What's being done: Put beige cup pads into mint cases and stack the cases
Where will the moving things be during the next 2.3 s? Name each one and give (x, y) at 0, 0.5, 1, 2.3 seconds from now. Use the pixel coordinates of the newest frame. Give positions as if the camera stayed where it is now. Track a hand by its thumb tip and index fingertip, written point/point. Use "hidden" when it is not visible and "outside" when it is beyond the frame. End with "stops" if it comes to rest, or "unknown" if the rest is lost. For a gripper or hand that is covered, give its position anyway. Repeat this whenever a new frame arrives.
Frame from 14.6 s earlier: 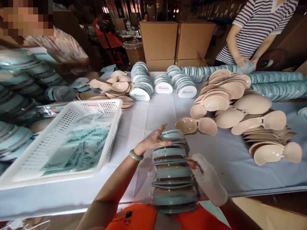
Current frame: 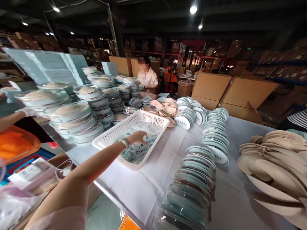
stack of mint and clear cases: (185, 201) (185, 201) (185, 201) (189, 219)
small sachet: (148, 139) (146, 134) (197, 182) hidden
left hand: (149, 135)/(147, 134) (149, 132)/(146, 133) (186, 166)/(179, 163) outside/(184, 190)

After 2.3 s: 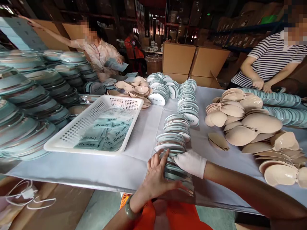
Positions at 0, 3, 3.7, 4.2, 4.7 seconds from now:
stack of mint and clear cases: (177, 167) (175, 172) (179, 168) (178, 174) (173, 161)
folded beige cup pads: (219, 141) (213, 171) (188, 183) (181, 185) hidden
left hand: (178, 184)/(170, 151) (177, 195)/(176, 155) (166, 187)/(173, 182) (160, 187)/(166, 169) (171, 184)/(163, 154)
right hand: (179, 161)/(176, 161) (205, 161)/(200, 159) (191, 184)/(192, 187) (189, 185)/(187, 184) (187, 155)/(193, 143)

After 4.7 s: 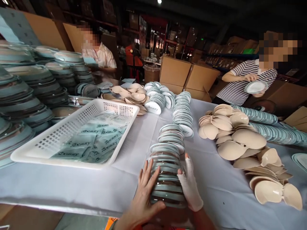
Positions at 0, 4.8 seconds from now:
stack of mint and clear cases: (167, 176) (180, 194)
left hand: (163, 205)/(157, 168) (183, 175)/(179, 159)
right hand: (181, 169)/(187, 156) (196, 192)/(195, 198)

